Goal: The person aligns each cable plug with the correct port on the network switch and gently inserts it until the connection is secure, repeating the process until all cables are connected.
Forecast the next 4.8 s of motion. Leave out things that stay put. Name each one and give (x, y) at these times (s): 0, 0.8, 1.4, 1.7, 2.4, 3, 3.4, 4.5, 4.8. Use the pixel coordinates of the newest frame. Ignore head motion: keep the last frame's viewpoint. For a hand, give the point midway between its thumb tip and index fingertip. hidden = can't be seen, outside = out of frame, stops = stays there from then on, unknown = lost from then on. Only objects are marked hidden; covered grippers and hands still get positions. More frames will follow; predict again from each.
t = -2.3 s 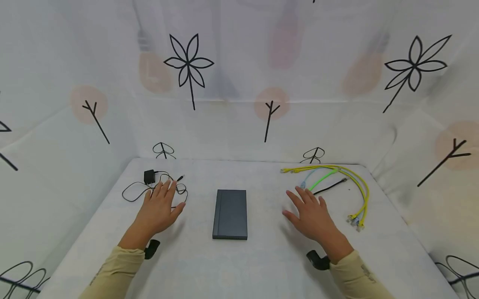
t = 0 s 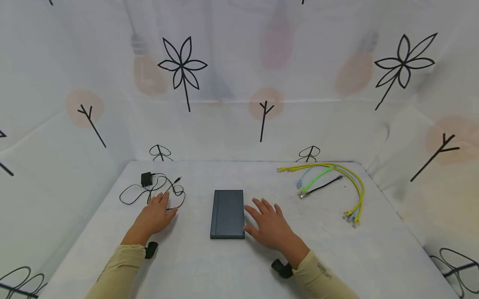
left hand: (177, 202) (176, 201) (173, 200) (173, 199) (175, 197) (174, 189) (173, 189) (173, 184) (174, 181)
right hand: (251, 219) (239, 223) (231, 228) unknown

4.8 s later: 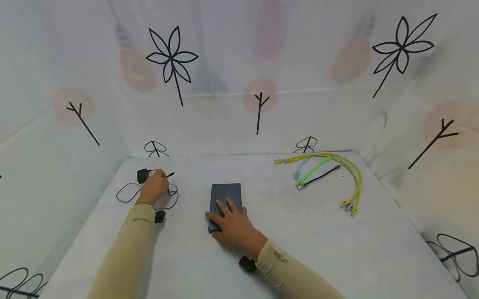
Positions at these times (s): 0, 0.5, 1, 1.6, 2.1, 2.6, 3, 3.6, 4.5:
black power adapter with cord: (144, 180) (143, 181) (144, 182) (146, 185) (148, 187) (148, 187) (149, 188) (147, 189) (146, 192)
left hand: (170, 178) (174, 176) (178, 182) (182, 189) (189, 197) (192, 202) (195, 207) (198, 212) (201, 216)
right hand: (215, 224) (214, 223) (214, 222) (215, 221) (218, 219) (226, 219) stops

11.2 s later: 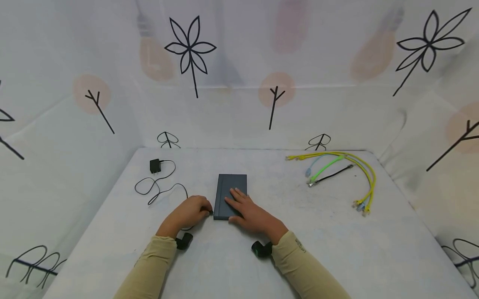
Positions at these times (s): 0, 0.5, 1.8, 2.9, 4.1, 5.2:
left hand: (216, 214) (217, 213) (218, 214) (232, 203) (240, 199) (245, 200)

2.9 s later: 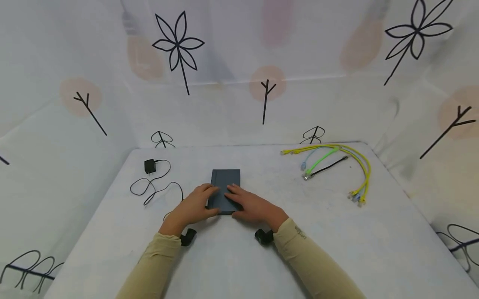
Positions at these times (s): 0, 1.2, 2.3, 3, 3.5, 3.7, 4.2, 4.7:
left hand: (227, 200) (236, 196) stops
right hand: (235, 206) (237, 205) (240, 205) (258, 193) (272, 185) (278, 181) (286, 178) (296, 175)

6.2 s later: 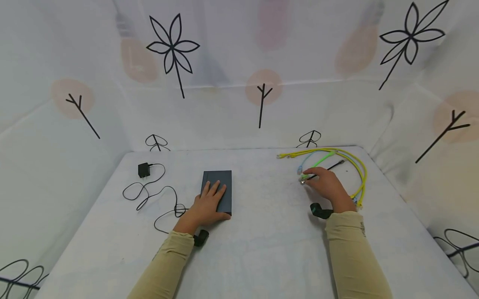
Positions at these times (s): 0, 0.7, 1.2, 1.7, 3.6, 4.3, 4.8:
short black ethernet cable: (326, 171) (325, 173) (326, 175) (326, 175) (315, 182) (310, 185) (304, 189)
right hand: (313, 179) (316, 182) (318, 183) (317, 184) (300, 186) (291, 189) (286, 192)

